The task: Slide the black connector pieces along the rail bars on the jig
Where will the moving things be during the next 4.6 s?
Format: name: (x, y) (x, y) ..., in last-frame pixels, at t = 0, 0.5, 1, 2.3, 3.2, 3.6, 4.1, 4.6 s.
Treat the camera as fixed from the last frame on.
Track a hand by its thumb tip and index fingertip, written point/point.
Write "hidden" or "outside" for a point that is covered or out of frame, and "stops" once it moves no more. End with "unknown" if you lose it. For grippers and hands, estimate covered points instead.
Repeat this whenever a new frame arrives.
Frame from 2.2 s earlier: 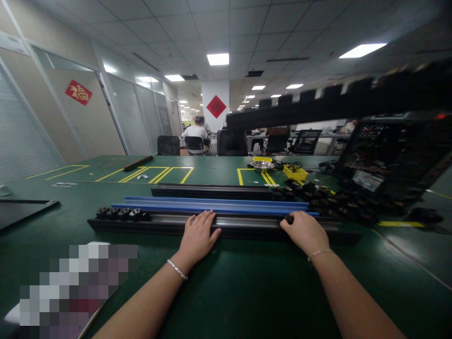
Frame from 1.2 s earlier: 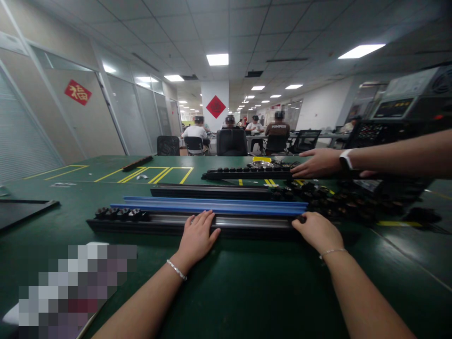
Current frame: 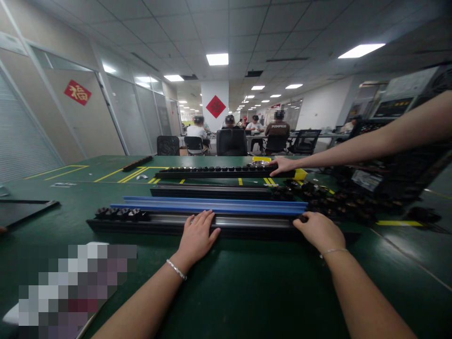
black connector piece: (304, 219) (308, 218) (310, 218) (329, 219) (341, 220) (346, 221) (351, 222) (357, 223)
right hand: (296, 219)/(300, 220) (300, 219)/(304, 220) (302, 218)/(308, 220) (321, 218)/(327, 218) (334, 219)/(341, 219) (340, 221)/(346, 214) (344, 219)/(353, 219) (350, 221)/(356, 217)

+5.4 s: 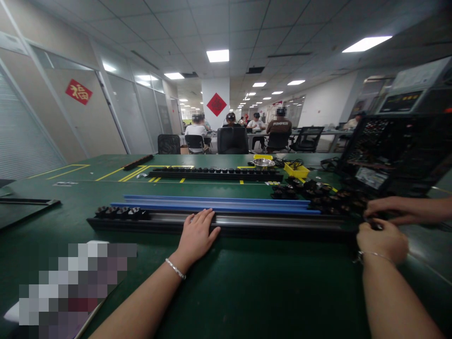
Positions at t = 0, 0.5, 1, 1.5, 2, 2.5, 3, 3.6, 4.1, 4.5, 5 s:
black connector piece: (376, 226) (384, 235) (384, 237) stops
black connector piece: (139, 214) (139, 214) (139, 214) (139, 211) (139, 211) (139, 212) (142, 212) (145, 211) (149, 211) (150, 211) (155, 212)
left hand: (218, 227)/(215, 213) (218, 227)/(216, 213) (208, 218)/(206, 207) (159, 209)/(147, 207) (157, 211)/(145, 211) (157, 212)/(147, 210) (158, 213)/(151, 210) (161, 212)/(156, 211) (152, 211)/(143, 205) (156, 211)/(145, 206) (162, 211)/(150, 207)
right hand: (365, 224)/(374, 220) (372, 233)/(373, 229) unknown

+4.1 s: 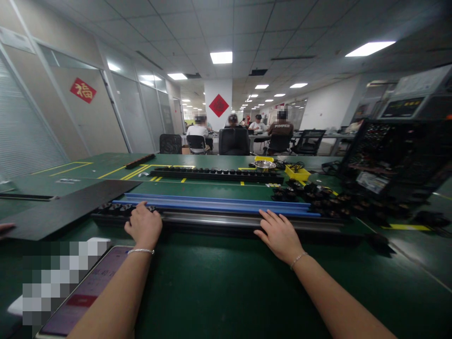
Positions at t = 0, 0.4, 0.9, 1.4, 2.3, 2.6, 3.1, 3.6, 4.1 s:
black connector piece: (150, 210) (152, 210) (157, 211) (161, 211) (170, 212) (173, 212) (177, 212) (182, 213) (184, 213)
left hand: (154, 210)/(145, 204) (158, 210)/(147, 205) (163, 210)/(152, 206) (167, 211)/(157, 206) (175, 211)/(165, 205) (177, 212)/(167, 205) (181, 212)/(172, 205) (185, 213)/(177, 205) (187, 213)/(179, 206)

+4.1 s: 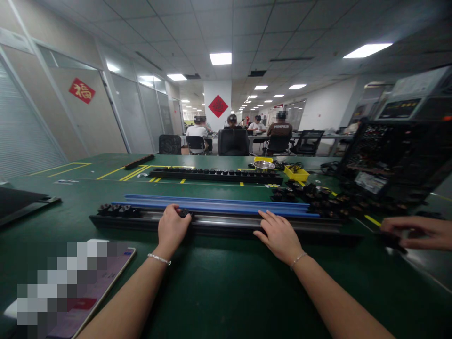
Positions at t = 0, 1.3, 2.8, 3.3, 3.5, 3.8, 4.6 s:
black connector piece: (184, 214) (191, 215) (203, 216) (206, 216) (209, 216) (211, 217) (216, 217)
left hand: (187, 214)/(178, 207) (195, 214)/(186, 208) (203, 218)/(197, 211) (207, 220)/(200, 215) (208, 219)/(203, 219) (209, 220)/(206, 218) (213, 224)/(211, 217)

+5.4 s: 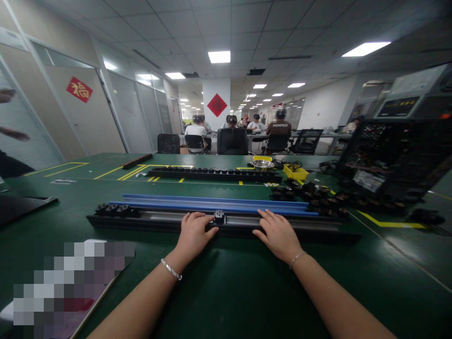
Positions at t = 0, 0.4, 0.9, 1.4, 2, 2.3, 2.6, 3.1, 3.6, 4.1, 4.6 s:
black connector piece: (220, 218) (221, 218) (223, 218) (227, 218) (231, 219) (233, 219) (233, 219) (236, 217) (239, 218) (241, 218) (246, 218)
left hand: (216, 227)/(215, 217) (218, 229)/(217, 218) (219, 232)/(218, 218) (222, 236)/(223, 219) (224, 241)/(228, 221) (224, 242)/(229, 221) (225, 243)/(230, 221) (226, 242)/(232, 221) stops
right hand: (255, 230)/(260, 228) (254, 230)/(260, 228) (254, 230)/(260, 227) (254, 231)/(260, 227) (254, 231)/(260, 227) (254, 230)/(257, 224) (249, 227)/(249, 218) (240, 221)/(240, 212) (239, 220)/(240, 213) (239, 219)/(242, 213) (243, 219)/(245, 214)

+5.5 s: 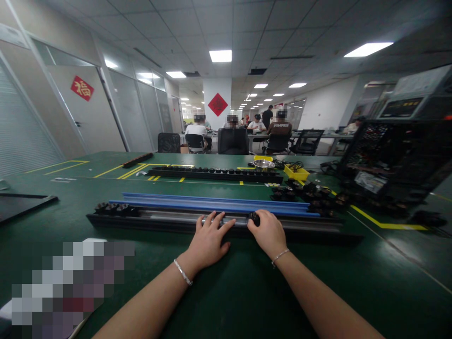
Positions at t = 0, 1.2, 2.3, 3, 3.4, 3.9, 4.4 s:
black connector piece: (254, 218) (270, 218) (279, 217) (290, 217) (294, 218) (300, 217) (304, 217)
right hand: (252, 219)/(254, 216) (267, 220)/(269, 220) (276, 219)/(279, 221) (287, 218)/(289, 224) (291, 218)/(295, 222) (295, 218)/(300, 223) (300, 218)/(305, 222)

